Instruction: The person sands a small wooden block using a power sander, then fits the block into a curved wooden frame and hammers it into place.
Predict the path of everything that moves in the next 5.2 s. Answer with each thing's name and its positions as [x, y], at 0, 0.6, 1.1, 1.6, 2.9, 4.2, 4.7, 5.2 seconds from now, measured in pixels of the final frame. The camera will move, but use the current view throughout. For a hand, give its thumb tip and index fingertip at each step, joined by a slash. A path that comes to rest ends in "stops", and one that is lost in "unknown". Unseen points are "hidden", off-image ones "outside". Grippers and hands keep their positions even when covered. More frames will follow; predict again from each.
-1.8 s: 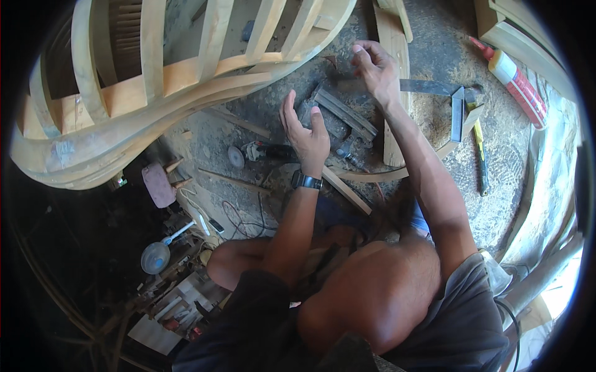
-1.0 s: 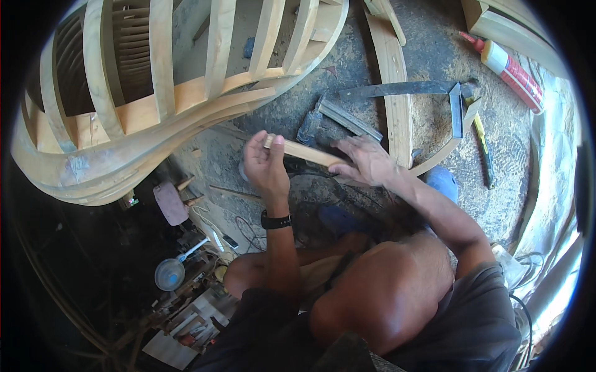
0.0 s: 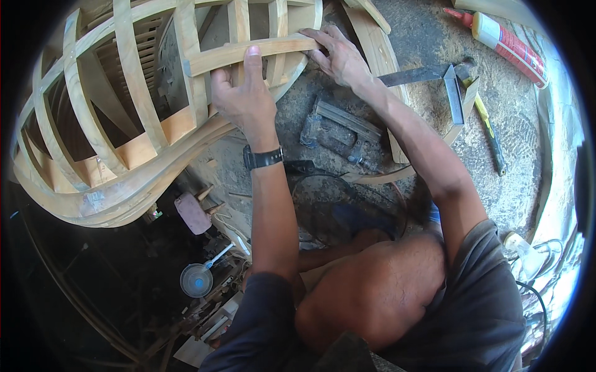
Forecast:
short curved wooden strip: [251, 50] [253, 47] [248, 47] [251, 49] [241, 57] [329, 211] stops
yellow-handled claw hammer: [483, 113] [483, 113] [483, 113] [483, 113] [483, 113] [486, 105] [444, 78] [340, 31]
left hand: [253, 48]/[232, 52] [253, 47]/[234, 49] [253, 48]/[235, 55] [253, 50]/[232, 56] [259, 56]/[238, 62] [320, 55]/[303, 51] [303, 36]/[304, 33] [303, 40]/[307, 37]
right hand: [309, 50]/[303, 30] [309, 51]/[302, 30] [311, 51]/[303, 30] [309, 52]/[303, 29] [318, 57]/[312, 36] [488, 119]/[491, 102] [447, 99]/[452, 60] [354, 43]/[344, 16]

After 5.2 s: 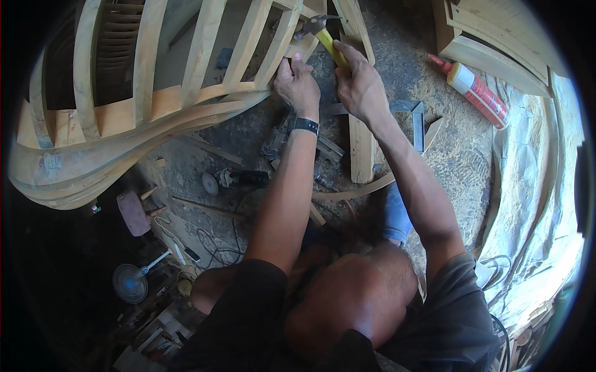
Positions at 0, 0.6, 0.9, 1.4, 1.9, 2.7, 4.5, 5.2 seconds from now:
yellow-handled claw hammer: [336, 55] [337, 58] [343, 58] [337, 57] [345, 68] [337, 58] [333, 60] [332, 57]
left hand: [296, 54]/[299, 53] [294, 55]/[299, 56] [284, 69]/[277, 64] [293, 51]/[273, 45] [289, 51]/[272, 46] [299, 59]/[277, 55] [292, 57]/[278, 53] [292, 53]/[276, 49]
right hand: [343, 68]/[341, 42] [340, 69]/[337, 44] [346, 69]/[343, 44] [337, 69]/[333, 43] [343, 80]/[347, 57] [336, 64]/[331, 45] stops

